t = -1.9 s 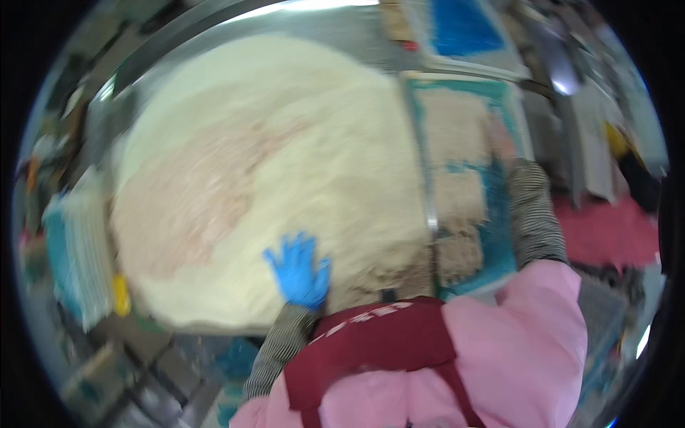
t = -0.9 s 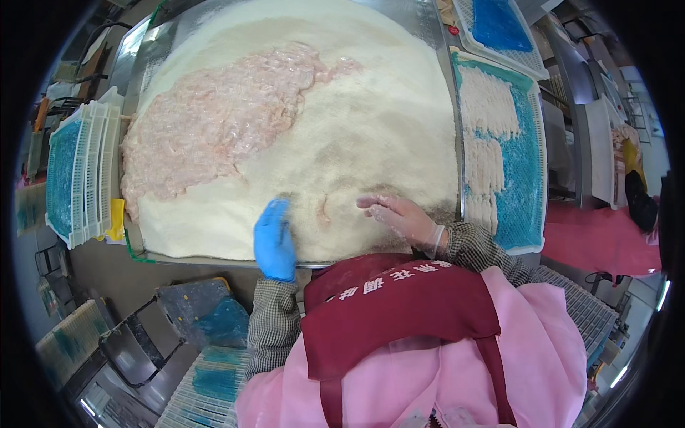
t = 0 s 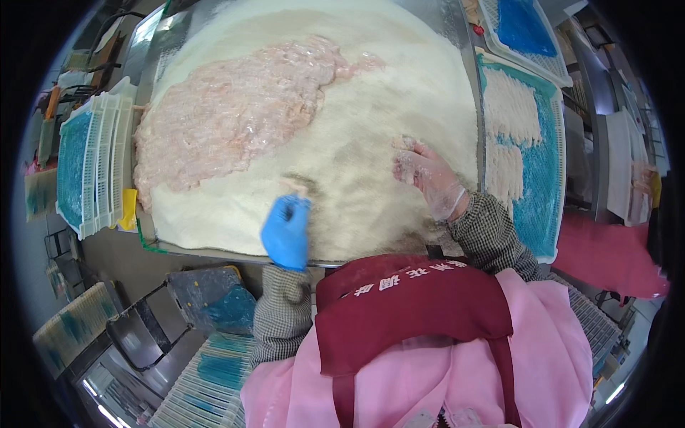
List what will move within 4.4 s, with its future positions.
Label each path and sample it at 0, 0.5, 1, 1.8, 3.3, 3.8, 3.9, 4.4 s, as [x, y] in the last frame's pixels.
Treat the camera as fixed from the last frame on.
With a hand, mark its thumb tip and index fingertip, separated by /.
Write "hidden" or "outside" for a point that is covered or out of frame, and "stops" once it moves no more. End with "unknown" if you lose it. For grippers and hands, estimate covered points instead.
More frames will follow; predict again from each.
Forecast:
floured chicken strip: [300, 190] [347, 213] [371, 162] [454, 189] hidden hidden hidden hidden
left hand: [304, 201]/[300, 204] [336, 216]/[329, 205] [371, 156]/[356, 123] [430, 209]/[428, 203] [419, 222]/[416, 196] [258, 160]/[253, 153] [280, 181]/[278, 173] [283, 153]/[268, 154]
right hand: [401, 151]/[395, 145] [360, 207]/[349, 210] [379, 173]/[356, 156] [474, 168]/[454, 154] [531, 166]/[528, 159] [467, 169]/[454, 153] [430, 182]/[416, 168] [368, 217]/[354, 215]

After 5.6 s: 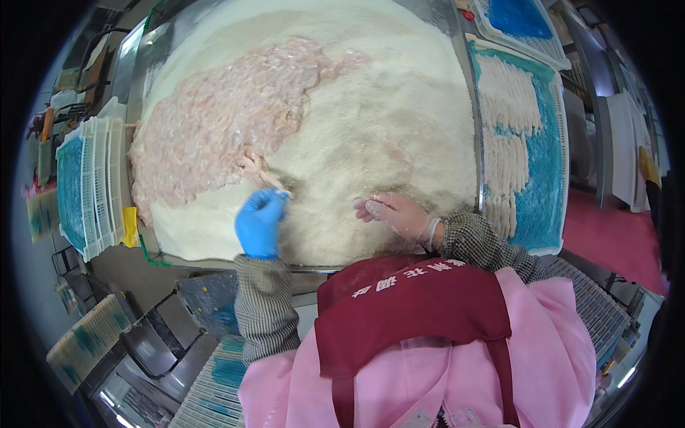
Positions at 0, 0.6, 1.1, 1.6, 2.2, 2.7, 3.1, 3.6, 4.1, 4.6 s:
floured chicken strip: [272, 182] [323, 219] [343, 191] [347, 179] [363, 187] [358, 173] [328, 178] [385, 178] [548, 74] [532, 100]
left hand: [282, 193]/[282, 196] [326, 234]/[308, 216] [327, 233]/[342, 213] [325, 184]/[316, 169] [349, 180]/[343, 165] [333, 150]/[314, 128] [323, 175]/[300, 151] [402, 165]/[372, 126] [367, 198]/[347, 172] [366, 201]/[347, 177]
right hand: [369, 205]/[357, 209] [377, 209]/[364, 215] [391, 196]/[379, 201] [355, 178]/[350, 183] [365, 167]/[350, 178] [376, 156]/[354, 157] [345, 179]/[329, 169] [390, 152]/[355, 152] [557, 69]/[541, 72] [542, 91]/[539, 94]

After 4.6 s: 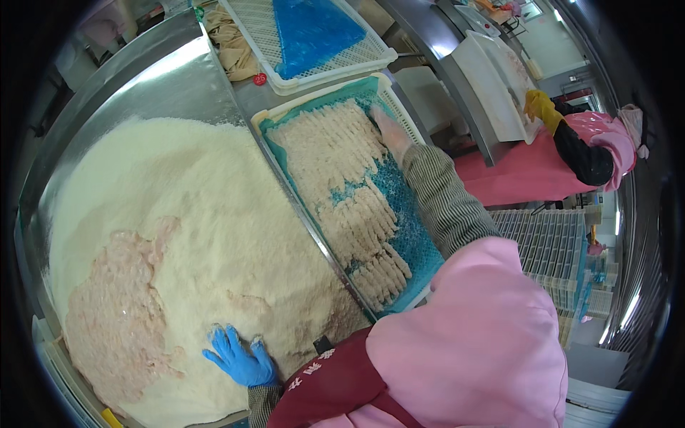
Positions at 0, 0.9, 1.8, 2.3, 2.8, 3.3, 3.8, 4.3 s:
floured chicken strip: hidden [206, 368] [234, 361] [228, 347] [223, 333] [228, 354] [234, 350] [242, 346]
left hand: [255, 338]/[229, 327] [207, 371]/[206, 370] [266, 387]/[260, 373] [229, 339]/[204, 327] [225, 356]/[222, 347] [241, 370]/[228, 365] [222, 354]/[195, 336] [215, 358]/[198, 343]
right hand: [375, 108]/[375, 108] [274, 347]/[260, 335] [265, 338]/[263, 338] [212, 332]/[201, 337] [235, 335]/[235, 332] [221, 349]/[212, 354] [224, 363]/[206, 358] [231, 327]/[212, 337]

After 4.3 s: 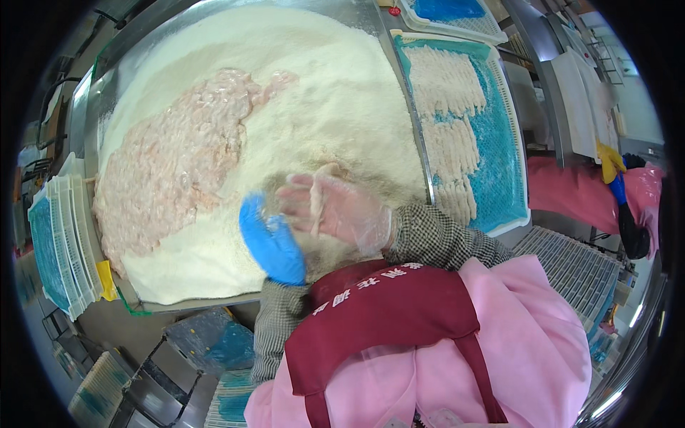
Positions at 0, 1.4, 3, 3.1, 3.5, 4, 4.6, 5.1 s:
floured chicken strip: [318, 198] [478, 85] hidden hidden hidden hidden hidden hidden
floured chicken strip: hidden hidden [418, 146] [421, 150] [455, 98] [498, 110] [477, 74] [481, 94]
left hand: [280, 206]/[265, 191] [297, 249]/[282, 232] [230, 208]/[221, 194] [230, 206]/[222, 193] [290, 220]/[281, 208] [299, 248]/[293, 235] [289, 257]/[282, 247] [294, 256]/[287, 247]
right hand: [319, 173]/[290, 182] [484, 86]/[480, 87] [438, 140]/[434, 142] [434, 144]/[430, 146] [500, 91]/[486, 89] [496, 109]/[499, 112] [479, 77]/[479, 71] [483, 102]/[484, 91]

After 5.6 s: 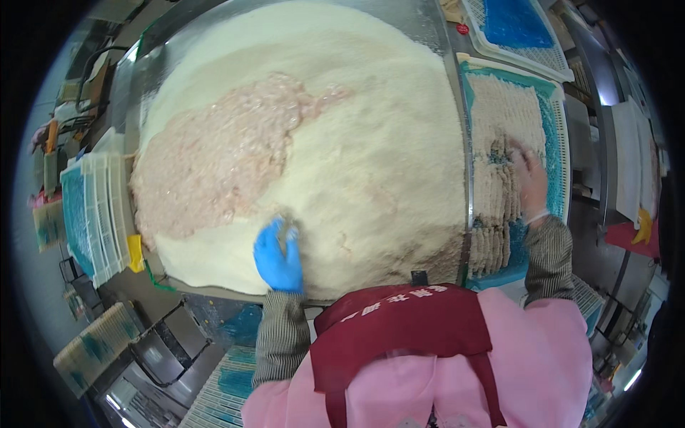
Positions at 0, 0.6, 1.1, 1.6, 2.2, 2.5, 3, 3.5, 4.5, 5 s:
floured chicken strip: hidden [272, 208] [323, 243] [319, 224] [403, 212] [400, 215] [400, 216] [401, 212] [497, 179] [528, 168]
left hand: [293, 232]/[282, 221] [283, 232]/[286, 222] [304, 244]/[301, 230] [332, 227]/[314, 196] [344, 233]/[347, 217] [324, 242]/[317, 228] [366, 242]/[366, 229] [365, 242]/[356, 226] [397, 233]/[377, 191] [362, 239]/[355, 206]
right hand: [514, 155]/[511, 141] [339, 252]/[327, 245] [331, 234]/[325, 233] [327, 224]/[308, 225] [396, 202]/[388, 200] [394, 204]/[383, 198] [402, 199]/[388, 195] [404, 196]/[389, 191] [393, 219]/[359, 199] [542, 166]/[530, 158]

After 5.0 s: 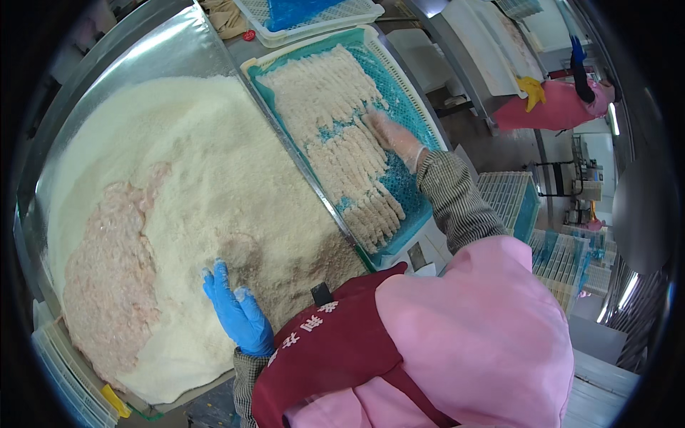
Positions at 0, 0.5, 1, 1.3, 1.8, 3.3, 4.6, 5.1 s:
floured chicken strip: hidden hidden [142, 286] [207, 312] [213, 312] hidden hidden hidden
left hand: [239, 289]/[220, 264] [190, 307]/[166, 303] [151, 282]/[149, 291] [183, 316]/[177, 312] [212, 315]/[204, 311] [221, 297]/[196, 267] [248, 330]/[224, 321] [149, 300]/[141, 288]
right hand: [379, 109]/[368, 109] [297, 232]/[281, 230] [243, 290]/[239, 293] [243, 272]/[239, 281] [244, 259]/[242, 238] [206, 289]/[190, 285] [370, 85]/[373, 79] [290, 198]/[273, 196]

